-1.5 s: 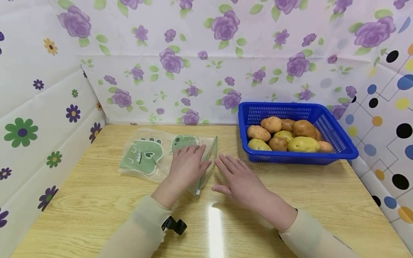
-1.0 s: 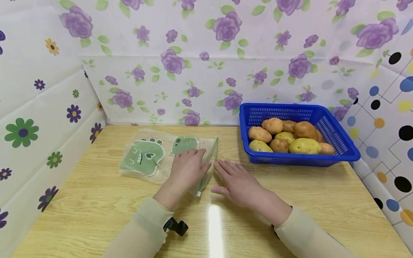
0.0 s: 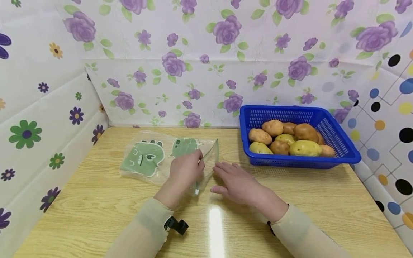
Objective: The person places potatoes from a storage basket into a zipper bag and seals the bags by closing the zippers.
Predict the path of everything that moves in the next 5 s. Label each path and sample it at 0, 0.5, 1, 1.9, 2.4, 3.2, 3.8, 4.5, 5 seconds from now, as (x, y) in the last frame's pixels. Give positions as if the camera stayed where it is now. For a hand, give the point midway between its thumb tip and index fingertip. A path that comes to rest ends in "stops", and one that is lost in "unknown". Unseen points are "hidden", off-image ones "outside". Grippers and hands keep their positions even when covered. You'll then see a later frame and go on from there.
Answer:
clear zipper bag with green dinosaur print: (169, 158) (170, 153) (175, 148) (181, 144) (179, 144) (176, 145) stops
left hand: (199, 161) (192, 143) (191, 131) (178, 119) stops
right hand: (210, 176) (210, 163) (211, 154) (221, 149) (218, 148) (246, 133) (274, 127) (288, 122) (291, 125)

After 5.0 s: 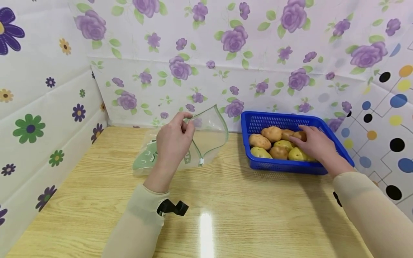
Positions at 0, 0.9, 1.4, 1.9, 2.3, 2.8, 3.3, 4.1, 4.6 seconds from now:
large brown potato: (304, 138) (305, 137) (305, 134) (298, 129) (287, 125) (269, 122) (250, 121) (222, 125) (212, 131)
right hand: (290, 131) (294, 134) (295, 127) (291, 120) (283, 117) (268, 114) (250, 112) (223, 119) (213, 127)

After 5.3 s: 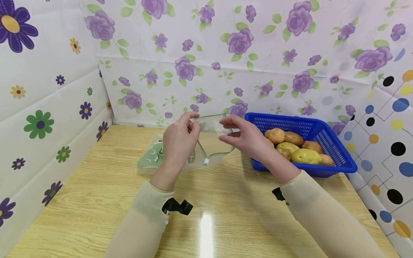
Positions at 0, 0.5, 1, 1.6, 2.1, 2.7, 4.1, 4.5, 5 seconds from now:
oblong tan potato: (263, 143) (263, 143) (263, 143) (263, 143) (263, 143) (263, 143) (262, 141) (262, 134) (262, 126)
right hand: (218, 131) (230, 129) (252, 128) (261, 130) (259, 135) (258, 140) (256, 138) (257, 132) (258, 124)

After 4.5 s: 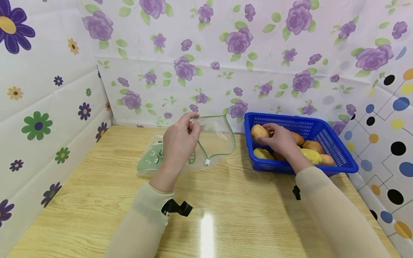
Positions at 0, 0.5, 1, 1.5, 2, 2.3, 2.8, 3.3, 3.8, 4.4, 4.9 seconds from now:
oblong tan potato: (261, 134) (261, 126) (249, 122) (235, 126) (217, 136) (210, 142) hidden hidden hidden hidden hidden
right hand: (256, 132) (258, 124) (247, 122) (234, 126) (216, 136) (208, 140) (211, 140) (229, 131) (246, 128) (263, 128) (269, 127)

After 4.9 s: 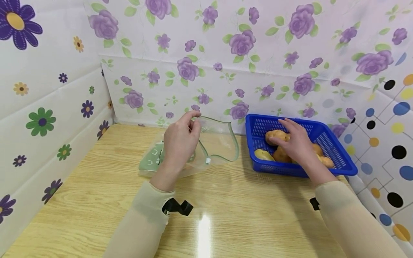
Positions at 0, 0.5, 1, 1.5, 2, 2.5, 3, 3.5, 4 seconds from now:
round lumpy tan potato: (276, 137) (276, 137) (276, 137) (276, 137) (276, 137) (275, 137) (274, 135) (272, 132) (268, 127)

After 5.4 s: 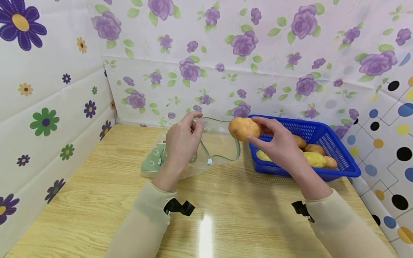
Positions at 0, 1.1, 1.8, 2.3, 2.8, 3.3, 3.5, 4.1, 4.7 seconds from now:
round lumpy tan potato: (245, 129) (219, 138) (195, 152) stops
right hand: (246, 129) (222, 137) (232, 134) (251, 131) (268, 133) (283, 136) (286, 138) (294, 145) (296, 149)

